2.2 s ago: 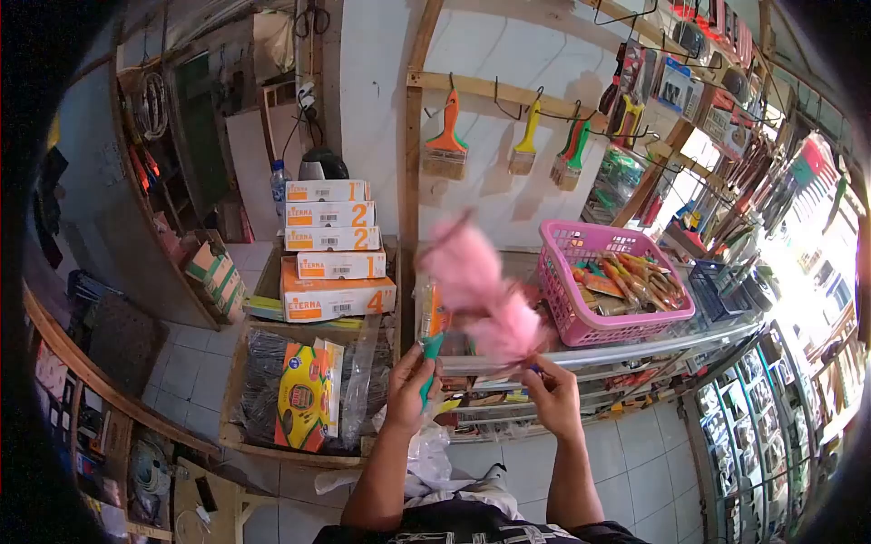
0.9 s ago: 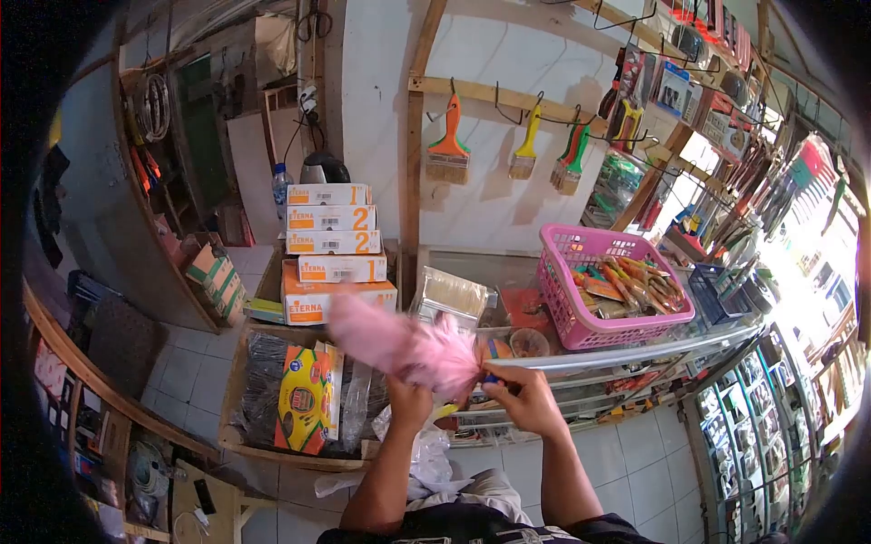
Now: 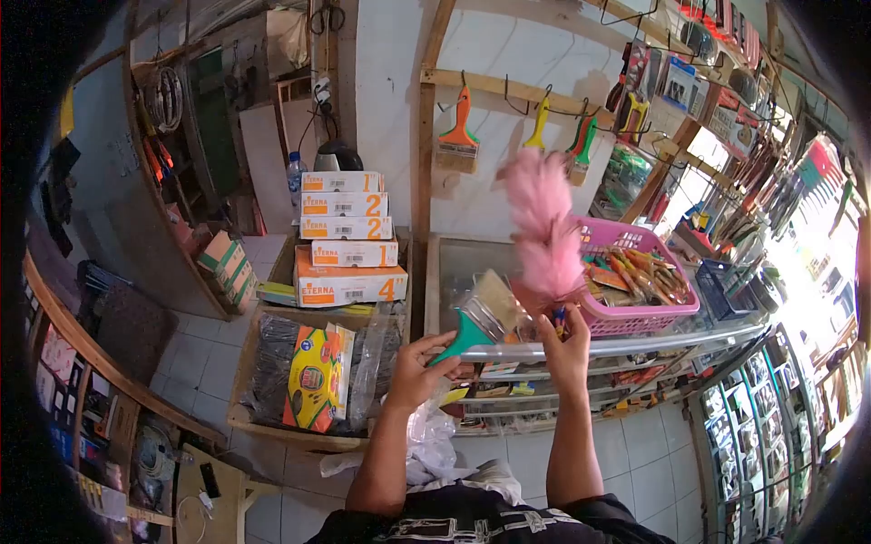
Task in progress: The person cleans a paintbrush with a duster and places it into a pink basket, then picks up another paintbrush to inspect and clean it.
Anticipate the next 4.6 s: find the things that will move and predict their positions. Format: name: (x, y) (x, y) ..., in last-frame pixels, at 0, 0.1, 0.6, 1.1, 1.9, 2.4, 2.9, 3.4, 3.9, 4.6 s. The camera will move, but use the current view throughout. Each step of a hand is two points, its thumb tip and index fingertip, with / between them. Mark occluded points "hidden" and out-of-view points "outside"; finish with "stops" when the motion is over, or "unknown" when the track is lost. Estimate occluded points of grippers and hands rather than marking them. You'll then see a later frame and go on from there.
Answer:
pink feather duster: (547, 238) (544, 238) (504, 261) (455, 289) (409, 355) (407, 361) (422, 348) (410, 330) (446, 294) (433, 316)
wide green-handled paintbrush: (476, 324) (486, 341) (446, 336) (397, 322) (419, 316) (415, 318) (410, 294) (427, 280) (420, 357) (388, 342)
left hand: (458, 362)/(456, 335) (457, 370)/(458, 342) (417, 338)/(391, 316) (412, 357)/(388, 328) (415, 367)/(406, 346) (413, 377)/(407, 357) (408, 360)/(388, 334) (397, 363)/(397, 334) (394, 368)/(403, 342) (380, 359)/(373, 336)
right hand: (540, 318)/(547, 312) (534, 326)/(542, 318) (476, 354)/(479, 346) (489, 362)/(484, 374) (483, 417)/(482, 392) (491, 407)/(488, 380) (505, 395)/(501, 367) (485, 383)/(485, 357) (493, 368)/(496, 351) (498, 391)/(499, 368)

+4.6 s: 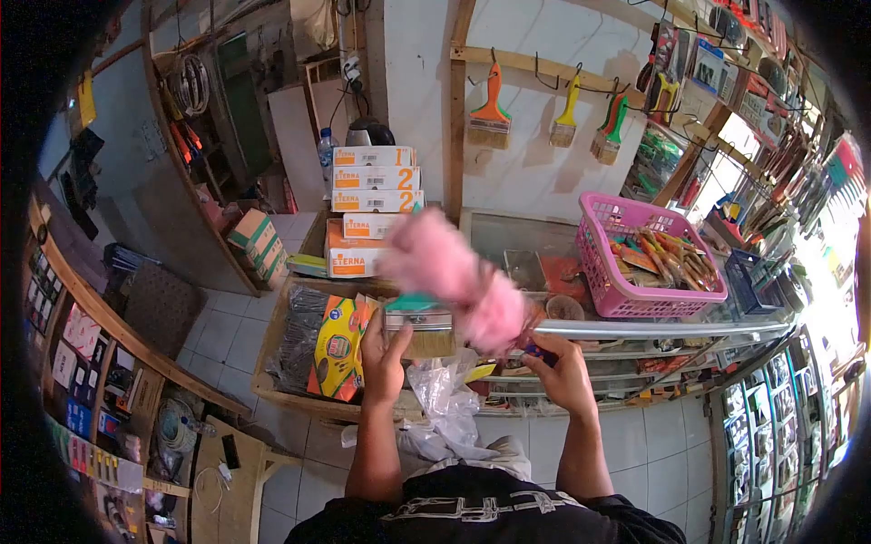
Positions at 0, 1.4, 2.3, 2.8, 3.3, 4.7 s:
pink feather duster: (463, 286) (439, 296) (397, 295) (405, 325) (443, 304) (533, 235)
wide green-handled paintbrush: (416, 310) (387, 317) (329, 318) (378, 365) (479, 267) (509, 320)
left hand: (407, 326)/(402, 304) (401, 332)/(383, 310) (326, 347)/(338, 325) (374, 393)/(382, 369) (495, 352)/(475, 338) (505, 336)/(495, 328)
right hand: (524, 364)/(526, 341) (492, 362)/(494, 337) (485, 349)/(478, 328) (531, 345)/(518, 329) (564, 345)/(552, 328) (548, 291)/(556, 273)

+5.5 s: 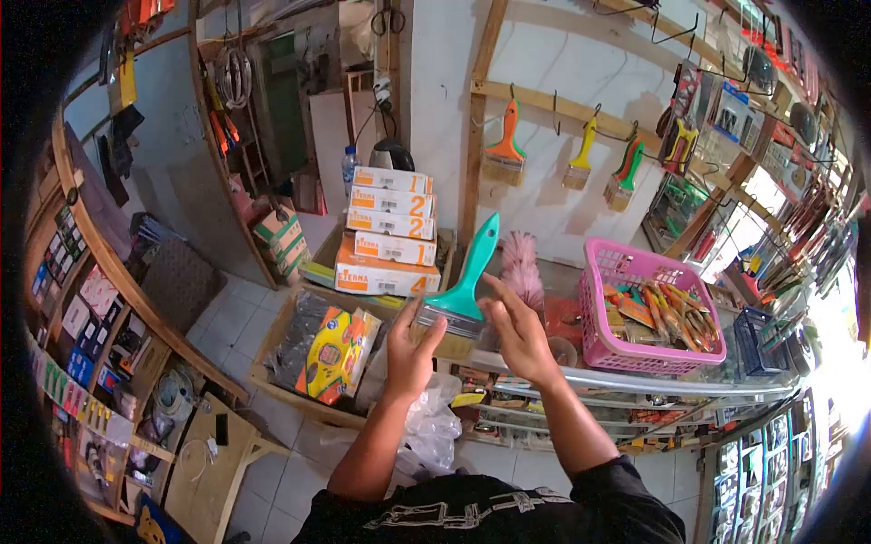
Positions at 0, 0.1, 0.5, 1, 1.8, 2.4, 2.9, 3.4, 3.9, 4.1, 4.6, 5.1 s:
wide green-handled paintbrush: (459, 296) (464, 278) (464, 223) (468, 187) (478, 182) (506, 151) stops
left hand: (444, 317)/(440, 300) (445, 300)/(439, 279) (445, 246)/(446, 229) (454, 207)/(449, 181) (464, 196)/(467, 170) (488, 169)/(495, 142) (481, 178)/(501, 146) (518, 253)/(537, 232) (613, 305)/(622, 292) (629, 300)/(634, 290) (635, 306)/(631, 297) (643, 306)/(632, 291)
right hand: (490, 308)/(489, 280) (476, 300)/(486, 259) (471, 249)/(479, 202) (477, 200)/(482, 158) (487, 193)/(485, 146) (504, 181)/(509, 132) (518, 193)/(519, 143) (560, 304)/(543, 273) (659, 358)/(648, 329) (674, 346)/(662, 322) (655, 312)/(642, 293) (664, 306)/(654, 294)

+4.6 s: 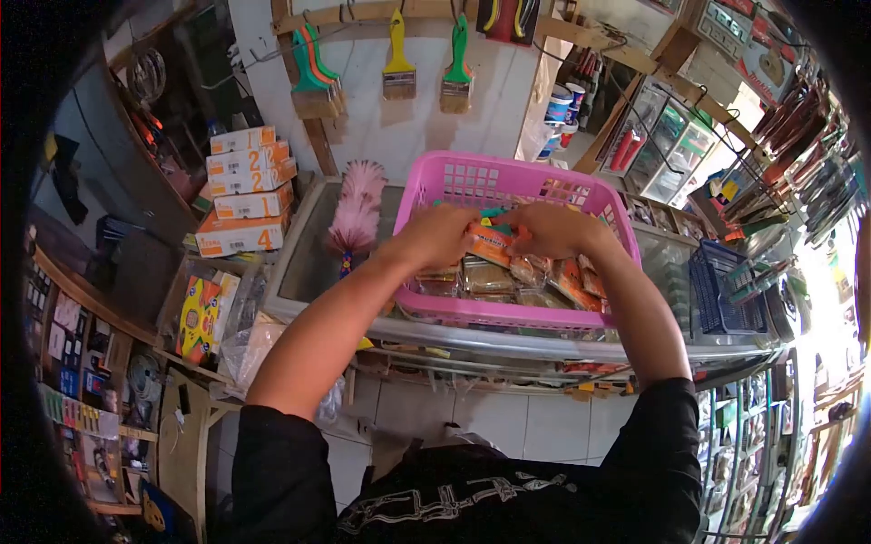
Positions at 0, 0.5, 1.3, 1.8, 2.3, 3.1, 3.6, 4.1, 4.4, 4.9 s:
pink feather duster: (357, 218) (357, 218) (357, 218) (357, 218) (357, 218) (357, 218) (357, 218) (343, 211) (296, 207) (296, 274)
wide green-handled paintbrush: (490, 239) (499, 241) (488, 199) (492, 219) (491, 241) (291, 302) (264, 301) (255, 291) (245, 269) (268, 221)
left hand: (472, 240)/(474, 226) (501, 237)/(489, 216) (460, 184)/(462, 175) (491, 198)/(486, 170) (480, 178)/(486, 179) (224, 299)/(226, 286) (246, 342)/(253, 335) (246, 334)/(255, 323) (240, 315)/(248, 301) (258, 290)/(266, 281)
right hand: (512, 247)/(496, 219) (521, 238)/(512, 220) (517, 206)/(523, 187) (502, 214)/(490, 197) (501, 217)/(492, 210) (311, 300)/(325, 247) (318, 277)/(331, 245) (339, 272)/(352, 244) (319, 305)/(320, 277) (354, 336)/(361, 309)

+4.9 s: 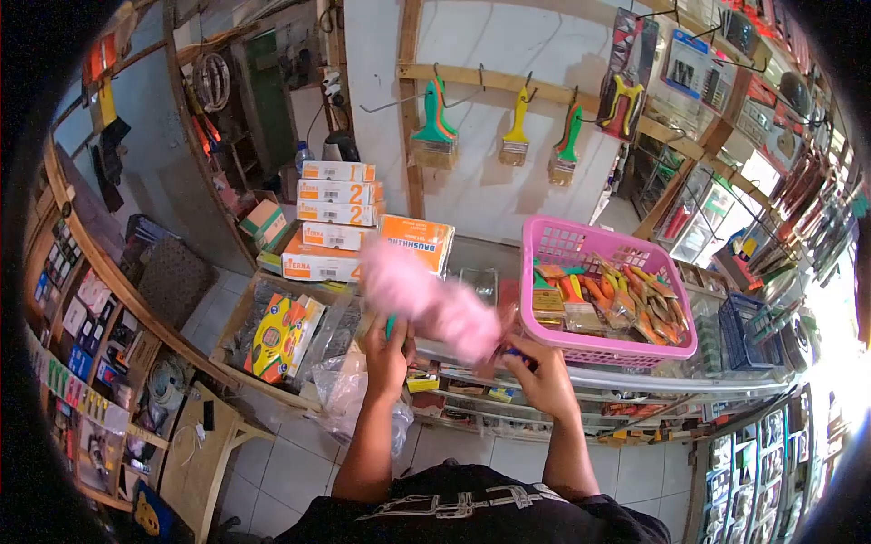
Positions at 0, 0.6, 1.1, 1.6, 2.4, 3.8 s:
pink feather duster: (435, 306) (481, 288) (456, 319) (470, 299) (465, 295) (463, 276)
wide green-handled paintbrush: (412, 253) (444, 289) (452, 264) (465, 258) (474, 258) (417, 286)
left hand: (402, 315)/(406, 308) (435, 315)/(444, 304) (437, 315)/(447, 304) (438, 318)/(444, 301) (444, 326)/(445, 314) (407, 319)/(423, 301)
right hand: (506, 360)/(509, 338) (530, 367)/(535, 346) (532, 373)/(538, 353) (536, 363)/(541, 351) (528, 369)/(533, 348) (521, 359)/(527, 349)

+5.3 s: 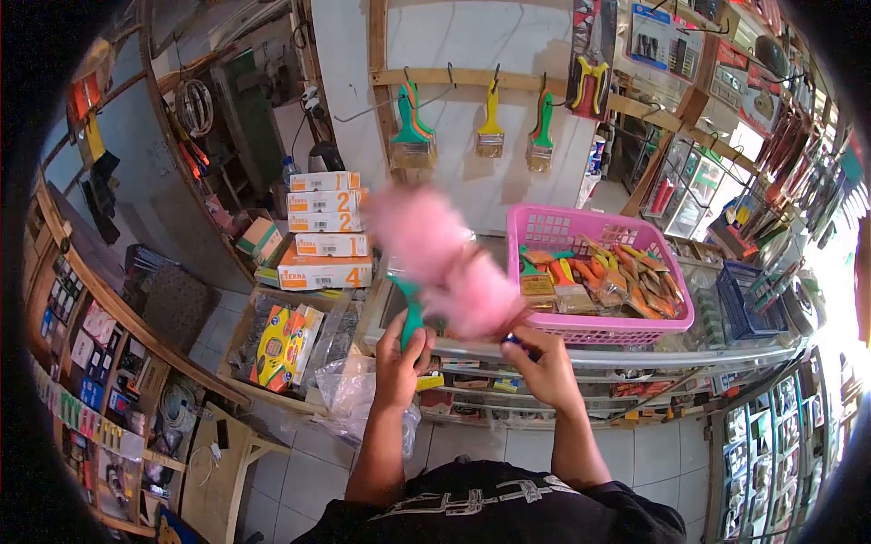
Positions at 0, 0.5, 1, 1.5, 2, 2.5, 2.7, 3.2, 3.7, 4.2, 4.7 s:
pink feather duster: (453, 269) (423, 298) (429, 285) (441, 249) (460, 225) (491, 220) (508, 216) (451, 233) (406, 295) (394, 331) (360, 334)
wide green-handled paintbrush: (411, 288) (427, 260) (430, 258) (399, 288) (411, 298) (475, 337) (472, 305) (405, 290) (376, 325) (359, 271) (371, 285)
left hand: (423, 327)/(424, 307) (421, 331)/(418, 313) (417, 329)/(417, 319) (394, 330)/(404, 314) (402, 345)/(407, 326) (430, 355)/(426, 319) (417, 285)/(390, 255) (425, 322)/(386, 295) (400, 334)/(372, 297) (367, 342)/(341, 315) (357, 362)/(343, 339)
right hand: (505, 347)/(508, 332) (503, 338)/(505, 322) (496, 350)/(497, 327) (494, 342)/(496, 324) (511, 304)/(512, 292) (513, 334)/(515, 323) (500, 329)/(502, 311) (484, 318)/(481, 319) (489, 348)/(491, 323) (478, 361)/(477, 337) (444, 342)/(445, 327)

